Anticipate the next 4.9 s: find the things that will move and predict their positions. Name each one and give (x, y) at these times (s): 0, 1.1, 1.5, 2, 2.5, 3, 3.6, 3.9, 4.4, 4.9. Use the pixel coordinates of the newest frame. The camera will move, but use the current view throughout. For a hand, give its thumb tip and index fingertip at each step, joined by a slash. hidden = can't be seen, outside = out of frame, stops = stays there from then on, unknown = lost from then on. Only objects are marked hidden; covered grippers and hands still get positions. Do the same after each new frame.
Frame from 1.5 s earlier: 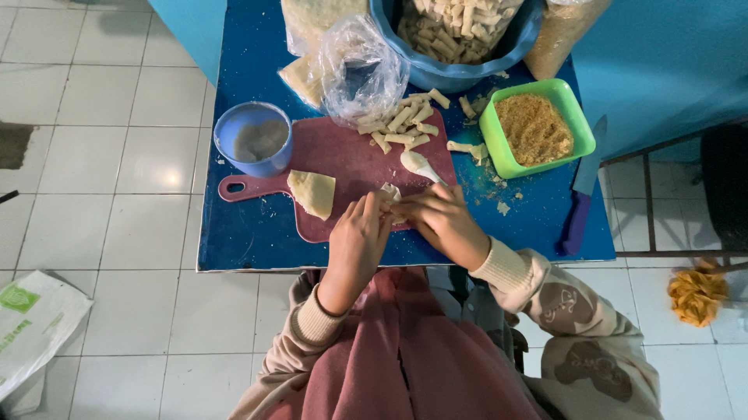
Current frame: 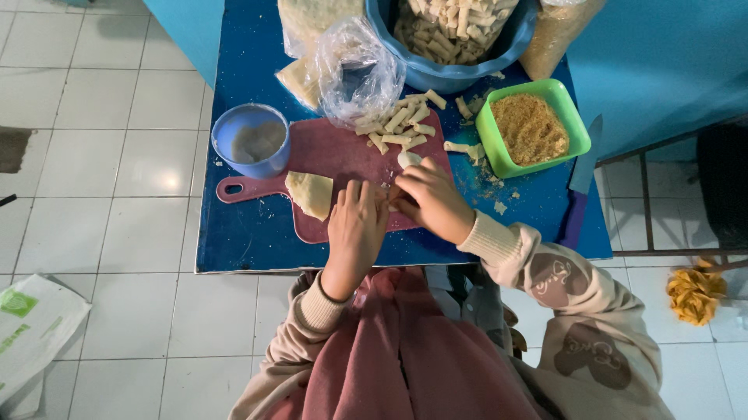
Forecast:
white plastic spoon: (413, 162) (413, 162) (413, 162) (413, 162) (413, 162) (413, 162) (413, 162) (420, 169) (400, 177) (417, 170)
stack of pastry wrappers: (310, 192) (310, 192) (294, 183) (324, 192) (331, 189) (335, 196) (313, 181) (324, 186) stops
small pastry wrapper: hidden hidden hidden hidden hidden (347, 202) (375, 192) (392, 200) stops
left hand: (383, 201)/(376, 194) (379, 192)/(372, 189) (336, 181)/(335, 166) (327, 180)/(324, 180) (330, 184)/(326, 168) (328, 182)/(324, 172) (352, 180)/(347, 161) (379, 188)/(370, 179) (371, 203)/(370, 193) (371, 204)/(371, 192)
right hand: (396, 204)/(397, 196) (398, 207)/(392, 191) (397, 197)/(385, 167) (411, 135)/(407, 103) (383, 179)/(372, 156) (360, 204)/(352, 187) (370, 184)/(355, 160) (424, 177)/(429, 159) (424, 188)/(403, 176) (426, 174)/(419, 167)

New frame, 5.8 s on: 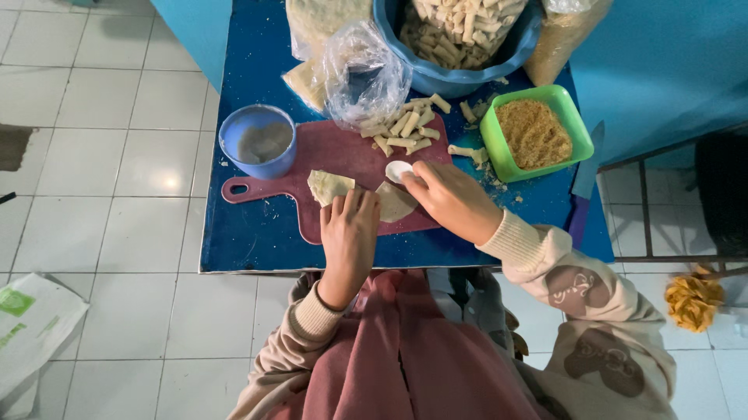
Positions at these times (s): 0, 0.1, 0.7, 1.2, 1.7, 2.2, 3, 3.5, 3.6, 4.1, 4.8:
white plastic spoon: (406, 175) (399, 183) (397, 181) (422, 175) stops
left hand: (376, 205)/(373, 198) (376, 206)/(373, 199) (376, 206)/(372, 200) (373, 207)/(372, 198) (373, 205)/(370, 196) (369, 213)/(354, 208) (373, 218)/(357, 214) (385, 217)/(368, 200) (383, 212)/(368, 197) (387, 210)/(384, 208) (375, 227)/(382, 209)
right hand: (417, 193)/(409, 180) (410, 201)/(407, 190) (405, 199)/(401, 187) (439, 200)/(433, 192) (519, 161)/(521, 156) (520, 141)/(524, 149) (393, 215)/(391, 204) (407, 201)/(408, 191) (405, 200)/(413, 193) (400, 200)/(407, 192) (399, 220)/(390, 206)

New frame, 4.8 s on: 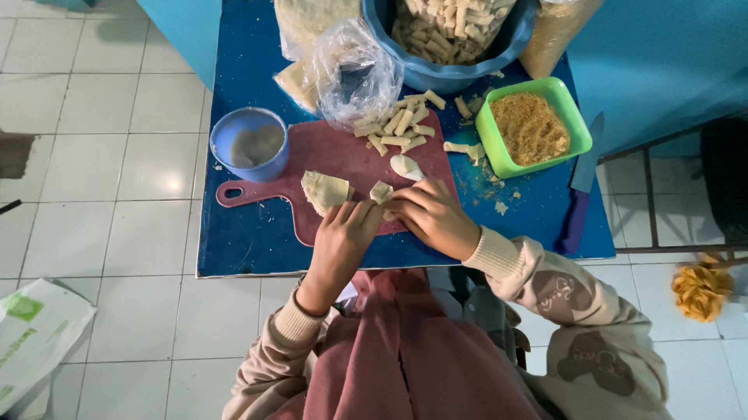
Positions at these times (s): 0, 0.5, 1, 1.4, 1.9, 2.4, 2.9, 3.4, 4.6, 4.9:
stack of pastry wrappers: (324, 190) (324, 190) (324, 190) (324, 190) (324, 190) (334, 198) (337, 199) (332, 203) (324, 196) (324, 196)
small pastry wrapper: (383, 198) (382, 193) (382, 190) (380, 188) (376, 185) (366, 174) (362, 169) (362, 169) (362, 169) (368, 166)
small pastry wrapper: hidden hidden hidden hidden hidden hidden hidden (343, 201) (405, 209) (400, 209)
left hand: (372, 227)/(378, 209) (379, 202)/(374, 200) (379, 202)/(375, 183) (374, 202)/(372, 191) (369, 186)/(361, 180) (329, 192)/(330, 175) (334, 192)/(330, 181) (341, 205)/(332, 194) (387, 215)/(388, 196) (372, 190)/(372, 169)
right hand: (397, 219)/(386, 205) (391, 202)/(391, 195) (391, 208)/(388, 194) (393, 201)/(390, 188) (393, 209)/(381, 184) (375, 168)/(369, 149) (373, 196)/(363, 182) (355, 211)/(350, 195) (433, 180)/(432, 162) (432, 185)/(426, 177)

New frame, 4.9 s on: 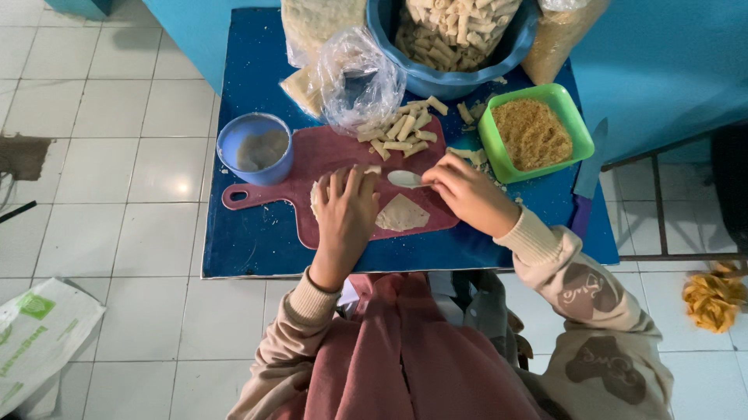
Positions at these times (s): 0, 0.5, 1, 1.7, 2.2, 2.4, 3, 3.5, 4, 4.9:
white plastic spoon: (417, 181) (416, 194) (416, 199) (438, 185) (427, 188) stops
small pastry wrapper: (372, 170) (357, 150) stops
left hand: (375, 195)/(375, 174) (384, 216)/(377, 207) (385, 216)/(375, 210) (380, 215)/(372, 205) (379, 214)/(371, 207) (379, 216)/(370, 206) (387, 223)/(374, 201) (390, 223)/(372, 197) (383, 219)/(374, 193) (391, 222)/(387, 206)
right hand: (435, 190)/(429, 182) (425, 207)/(420, 202) (424, 206)/(418, 201) (458, 182)/(461, 180) (512, 147)/(512, 144) (512, 143)/(511, 138) (413, 193)/(417, 190) (397, 219)/(394, 208) (418, 213)/(426, 206) (400, 229)/(398, 212)

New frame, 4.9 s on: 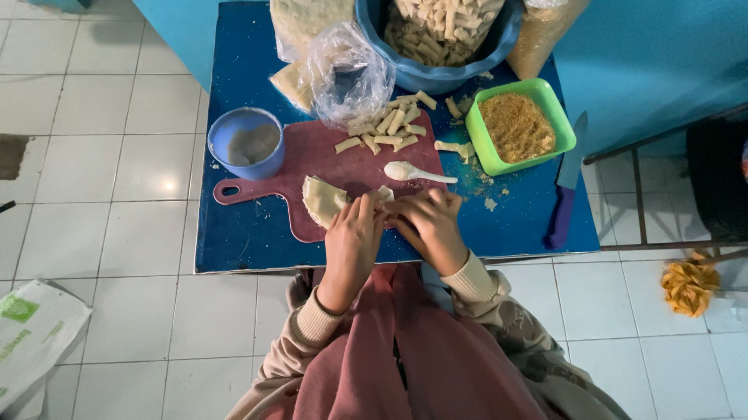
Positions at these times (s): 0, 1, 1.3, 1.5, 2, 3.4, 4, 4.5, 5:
stack of pastry wrappers: (323, 199) (323, 199) (323, 199) (323, 199) (323, 199) (339, 204) (337, 198) (348, 208) (344, 208)
small pastry wrapper: (383, 199) (383, 196) (383, 197) (383, 195) (386, 190) hidden (374, 171) (374, 171) (360, 165)
left hand: (382, 215)/(378, 199) (386, 214)/(375, 200) (379, 200)/(378, 196) (379, 200)/(375, 185) (381, 204)/(380, 194) (339, 193)/(334, 189) (340, 198)/(337, 195) (348, 188)/(343, 177) (336, 191)/(326, 181)
right hand: (391, 222)/(389, 205) (392, 208)/(395, 201) (391, 204)/(394, 193) (390, 207)/(388, 195) (398, 205)/(394, 193) (368, 190)/(360, 162) (382, 205)/(384, 193) (418, 177)/(414, 152) (365, 171)/(363, 163)

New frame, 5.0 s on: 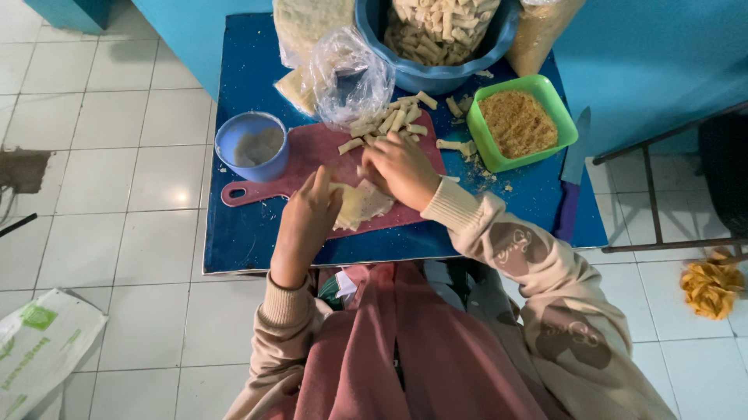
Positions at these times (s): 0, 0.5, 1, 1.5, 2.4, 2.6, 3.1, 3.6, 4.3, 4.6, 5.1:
stack of pastry wrappers: (345, 204) (320, 200) stops
small pastry wrapper: (363, 167) (353, 155) stops
small pastry wrapper: (374, 201) (378, 197) (390, 194) (389, 198) (394, 199) (394, 199) (396, 203) (392, 203) (386, 201) (395, 204) (399, 201)
left hand: (339, 192)/(330, 182) (378, 211)/(379, 198) (406, 212)/(402, 205) (396, 223)/(403, 207) (371, 203)/(364, 199) (375, 201)/(365, 195) (377, 211)/(369, 203) (387, 216)/(368, 195) (387, 214)/(368, 195) (379, 208)/(372, 196) (387, 209)/(387, 202)
right hand: (369, 172)/(367, 165) (430, 179)/(428, 159) (429, 180)/(411, 172) (419, 197)/(399, 185) (511, 131)/(515, 127) (512, 148)/(519, 148) (517, 134)/(518, 144) (404, 196)/(404, 190) (392, 211)/(393, 200) (412, 201)/(412, 190) (416, 200)/(419, 192)

